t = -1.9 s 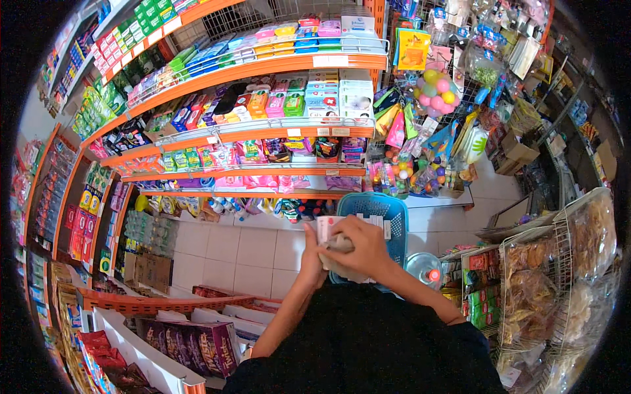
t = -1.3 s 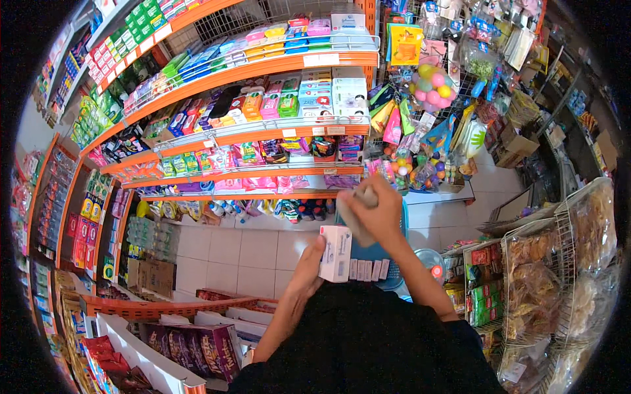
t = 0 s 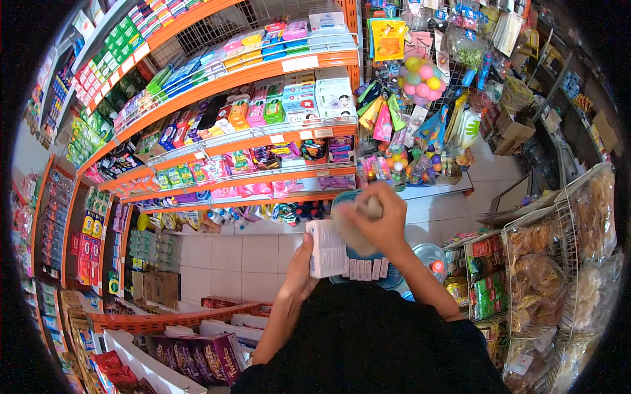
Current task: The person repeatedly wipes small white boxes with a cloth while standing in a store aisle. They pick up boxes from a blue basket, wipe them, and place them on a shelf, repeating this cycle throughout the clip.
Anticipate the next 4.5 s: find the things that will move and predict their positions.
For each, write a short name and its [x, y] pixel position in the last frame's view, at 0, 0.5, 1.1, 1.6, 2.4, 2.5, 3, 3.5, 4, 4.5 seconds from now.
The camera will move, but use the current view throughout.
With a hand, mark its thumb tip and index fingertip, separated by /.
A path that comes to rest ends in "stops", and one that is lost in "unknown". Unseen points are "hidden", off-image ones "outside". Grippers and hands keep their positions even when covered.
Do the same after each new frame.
beige cloth: [355, 223] [347, 241] [338, 211] [342, 222] [334, 210] [338, 216] [333, 239] [336, 247] [349, 233] [327, 235]
white soap box with blue logo: [326, 248] [327, 260] [321, 257] [316, 258] [314, 258] [302, 247] [293, 234] [309, 243] [332, 268] [310, 244]
left hand: [305, 231]/[330, 229] [340, 266]/[333, 232] [299, 235]/[321, 232] [295, 241]/[320, 237] [288, 239]/[318, 232] [278, 235]/[306, 223] [272, 230]/[292, 218] [294, 230]/[315, 225] [328, 251]/[333, 247] [295, 233]/[314, 228]
right hand: [340, 218]/[357, 207] [330, 218]/[348, 205] [325, 216]/[341, 199] [326, 217]/[344, 203] [320, 207]/[339, 197] [321, 212]/[343, 201] [318, 242]/[332, 226] [320, 238]/[331, 219] [325, 222]/[336, 208] [335, 229]/[338, 222]

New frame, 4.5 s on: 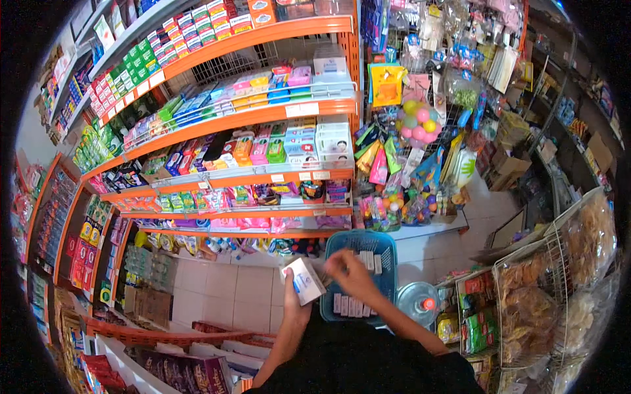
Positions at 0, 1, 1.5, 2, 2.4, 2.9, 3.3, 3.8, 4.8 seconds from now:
beige cloth: [319, 273] [269, 276] [274, 272] [273, 279] [272, 277] [285, 277] [285, 308] [279, 329] [277, 308]
white soap box with blue logo: [304, 281] [328, 71] [324, 67] [327, 68] [329, 68] hidden hidden hidden hidden
white and teal soap box: hidden [350, 257] [350, 257] [350, 257] [350, 257] [350, 257] [350, 257] [350, 257] [339, 278]
left hand: [290, 270]/[308, 265] [262, 277]/[267, 273] [267, 269]/[272, 266] [267, 276]/[271, 272] [266, 274]/[271, 270] [279, 275]/[284, 271] [278, 307]/[281, 303] [274, 327]/[275, 322] [280, 306]/[285, 308]
right hand: [328, 268]/[330, 262] [349, 74]/[347, 64] [343, 71]/[342, 63] [345, 69]/[342, 61] [353, 69]/[349, 57] [397, 219]/[395, 215] [369, 305]/[370, 303] [366, 282]/[371, 276] [344, 278]/[345, 275]

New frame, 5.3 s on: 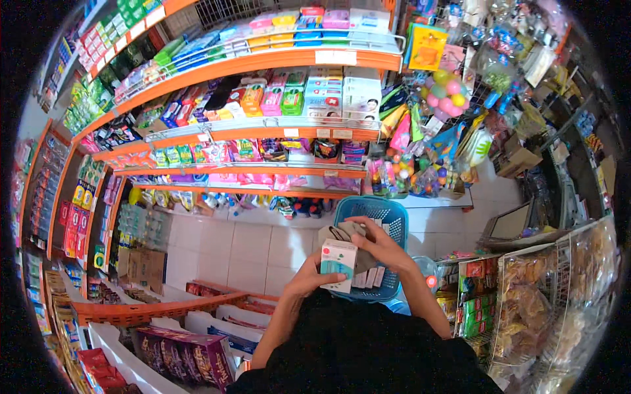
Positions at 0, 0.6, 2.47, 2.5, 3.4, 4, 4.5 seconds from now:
beige cloth: [353, 242] [349, 258] [328, 265] [328, 265] [357, 279] [343, 249] [406, 230]
white and teal soap box: [337, 266] [321, 246] [306, 265] [306, 265] [322, 283] [319, 281] [330, 270]
left hand: [342, 277]/[343, 260] [309, 235]/[330, 225] [314, 264]/[321, 250] [314, 264]/[320, 250] [321, 273]/[331, 256] [309, 278]/[314, 245] [315, 258]/[334, 244]
right hand: [352, 238]/[351, 218] [353, 247]/[367, 224] [329, 294]/[334, 255] [327, 296]/[333, 254] [353, 233]/[331, 248] [381, 270]/[362, 243] [435, 211]/[402, 201]

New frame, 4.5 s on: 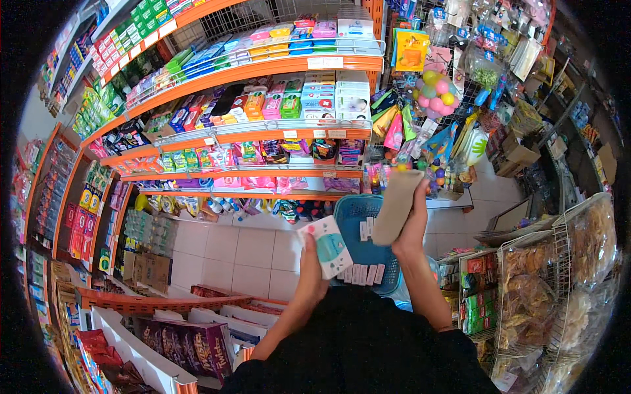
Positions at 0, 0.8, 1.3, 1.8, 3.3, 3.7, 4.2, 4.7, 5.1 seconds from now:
beige cloth: [395, 207] [376, 201] [373, 222] [375, 214] [350, 236] [348, 216] [353, 228] [366, 207] [358, 210]
white and teal soap box: [326, 247] [338, 274] [335, 264] [340, 252] [332, 260] [321, 256] [289, 229] [319, 248] [343, 267]
left hand: [311, 234]/[330, 225] [321, 243]/[339, 248] [317, 234]/[346, 239] [324, 234]/[341, 233] [324, 244]/[335, 238] [314, 263]/[311, 225] [265, 228]/[291, 211] [299, 231]/[331, 227] [325, 244]/[345, 238]
right hand: [420, 187]/[391, 181] [377, 188]/[384, 189] [362, 233]/[381, 219] [373, 215]/[384, 208] [357, 221]/[363, 219] [345, 205]/[356, 201] [355, 223]/[363, 221] [364, 197]/[371, 192] [367, 200]/[369, 197]

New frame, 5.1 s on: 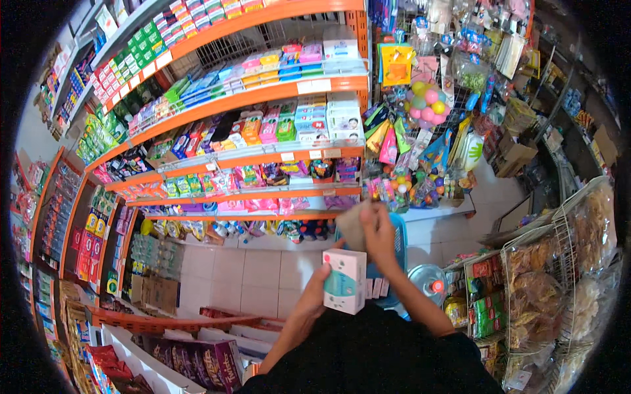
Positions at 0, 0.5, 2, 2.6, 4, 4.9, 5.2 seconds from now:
beige cloth: [354, 226] [303, 229] [272, 276] [274, 276] [297, 310] [342, 245] [376, 226]
white and teal soap box: [343, 281] [322, 250] [338, 50] [341, 50] hidden [341, 53] [341, 53]
white and teal soap box: hidden hidden [368, 246] [368, 246] [368, 246] [323, 281] [317, 260]
left hand: [324, 259]/[343, 253] [305, 250]/[314, 243] [275, 275]/[273, 273] [276, 278]/[276, 276] [293, 308]/[294, 307] [316, 268]/[322, 254] [311, 251]/[324, 238]
right hand: [361, 215]/[364, 213] [332, 261]/[337, 241] [352, 52]/[354, 45] [354, 52]/[354, 45] [363, 257]/[374, 250] [343, 249]/[347, 236] [374, 213]/[374, 206]

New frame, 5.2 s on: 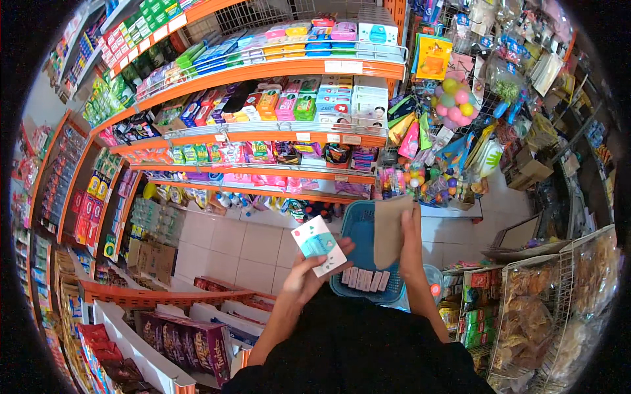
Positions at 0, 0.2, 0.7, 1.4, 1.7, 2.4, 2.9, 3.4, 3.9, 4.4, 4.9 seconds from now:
beige cloth: [389, 230] [335, 261] [334, 285] [352, 257] [362, 254] [340, 246] [363, 222] [342, 263] [351, 269] [337, 280] [360, 211]
white and teal soap box: [318, 246] [333, 245] [314, 242] [329, 253] [322, 250] [323, 264] [320, 273] [326, 275] [326, 275] [305, 244] [320, 267]
left hand: [318, 248]/[332, 233] [300, 232]/[331, 230] [288, 239]/[317, 235] [297, 247]/[326, 238] [305, 246]/[329, 240] [296, 241]/[330, 242] [301, 247]/[335, 249] [294, 249]/[329, 245] [339, 300]/[295, 227] [266, 242]/[300, 231] [306, 245]/[336, 245]
right hand: [390, 217]/[391, 207] [335, 260]/[346, 236] [332, 292]/[341, 268] [340, 255]/[355, 237] [352, 256]/[359, 238] [340, 249]/[354, 234] [352, 234]/[371, 219] [327, 272]/[343, 252] [343, 260]/[359, 232] [334, 281]/[351, 270] [348, 228]/[368, 209]

